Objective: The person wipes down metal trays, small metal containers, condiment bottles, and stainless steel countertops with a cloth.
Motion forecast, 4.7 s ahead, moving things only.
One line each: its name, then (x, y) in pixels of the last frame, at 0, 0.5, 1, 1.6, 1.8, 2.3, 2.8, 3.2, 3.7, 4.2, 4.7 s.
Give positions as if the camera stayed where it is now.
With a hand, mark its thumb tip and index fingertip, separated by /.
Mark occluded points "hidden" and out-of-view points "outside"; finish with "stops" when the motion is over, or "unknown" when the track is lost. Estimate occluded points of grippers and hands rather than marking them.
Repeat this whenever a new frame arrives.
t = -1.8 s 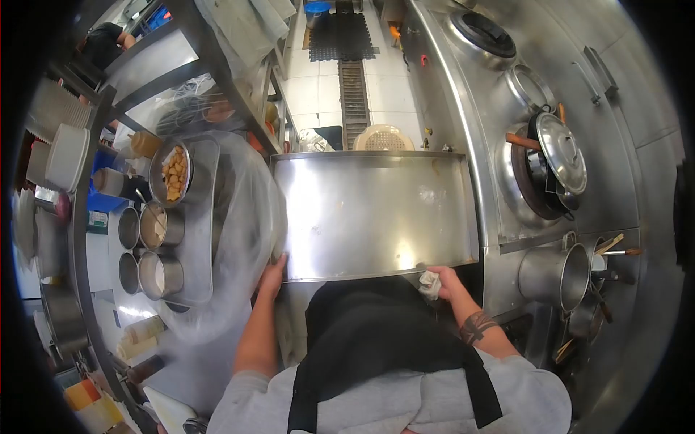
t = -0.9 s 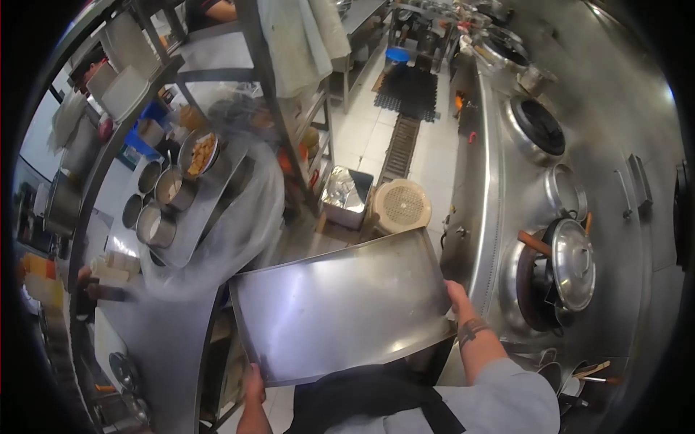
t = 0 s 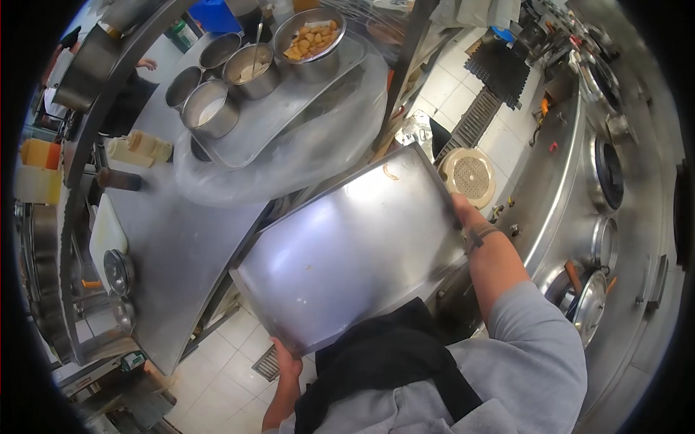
large rectangular metal tray: (350, 247) (352, 201) (359, 199) (362, 203) stops
white wiping cloth: (462, 212) (437, 115) (444, 145) (309, 313) (291, 339) (335, 272) (430, 173) (395, 115) (383, 188) (381, 177) (335, 201)
left hand: (271, 336)/(288, 328) (302, 313)/(320, 302) (321, 306)/(332, 310) (291, 311)/(294, 297) (268, 324)/(277, 310) (255, 244)/(260, 225) (271, 201)/(261, 187) (255, 187)/(250, 188) stops
right hand: (452, 191)/(443, 198) (439, 109)/(442, 113) (445, 145)/(441, 132) (355, 299)/(359, 293) (341, 334)/(346, 329) (343, 272)/(376, 271) (430, 154)/(439, 146) (376, 106)/(378, 97) (375, 177)/(384, 163) (379, 168)/(388, 151) (319, 187)/(321, 169)

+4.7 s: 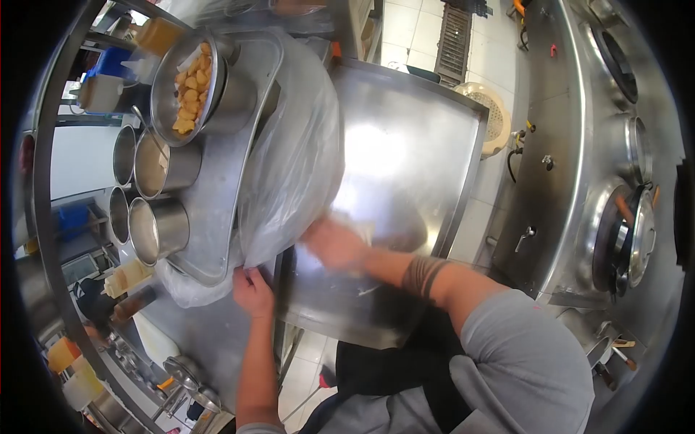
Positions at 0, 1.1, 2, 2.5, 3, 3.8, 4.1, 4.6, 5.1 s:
white wiping cloth: (342, 237) (323, 282) (348, 324) (405, 369) (478, 344) (435, 202) (404, 273) (393, 116) (318, 308)
left hand: (250, 268)/(244, 263) (251, 273)/(246, 269) (257, 284)/(251, 278) (280, 337)/(258, 325) (278, 336)/(257, 325) (275, 330)/(257, 318) stops
right hand: (316, 230)/(309, 207) (337, 305)/(326, 282) (353, 338)/(358, 335) (401, 367)/(405, 356) (506, 342)/(503, 329) (416, 203)/(437, 184) (386, 274)/(403, 255) (363, 104)/(375, 91) (306, 324)/(301, 320)

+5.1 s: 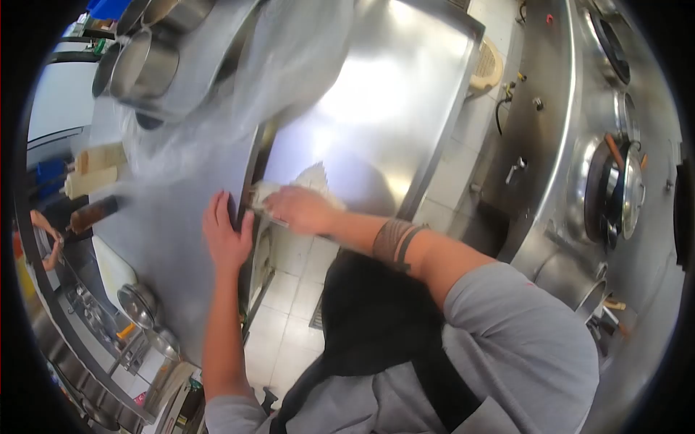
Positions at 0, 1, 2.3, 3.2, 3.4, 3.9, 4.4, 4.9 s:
white wiping cloth: (299, 193) (509, 190) (413, 17) (457, 83) (406, 200) (383, 257) (456, 226) (322, 182)
right hand: (282, 213)/(277, 209) (522, 201)/(518, 194) outside (435, 107)/(441, 103) (392, 228)/(399, 221) (375, 254)/(391, 250) (475, 218)/(472, 211) (344, 187)/(330, 170)

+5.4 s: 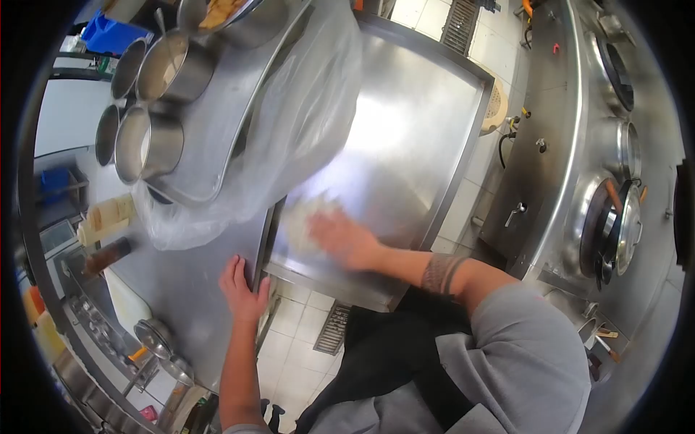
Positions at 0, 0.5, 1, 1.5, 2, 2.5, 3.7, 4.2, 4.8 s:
white wiping cloth: (312, 222) (382, 42) (369, 116) (341, 278) (344, 321) (200, 339) (192, 324) (226, 395) (216, 396)
left hand: (265, 280)/(241, 260) (267, 278)/(240, 259) (268, 277)/(240, 259) (280, 303)/(260, 289) (337, 407)/(335, 402) (311, 397)/(313, 390) (319, 403)/(321, 397) (311, 416)/(315, 411) (265, 425)/(266, 420)
right hand: (337, 223)/(325, 204) (389, 53)/(385, 39) (346, 135)/(349, 111) (361, 290)/(353, 286) (348, 319)/(335, 313) (215, 349)/(202, 344) (200, 329)/(184, 319) (236, 398)/(225, 392) (226, 401)/(215, 394)

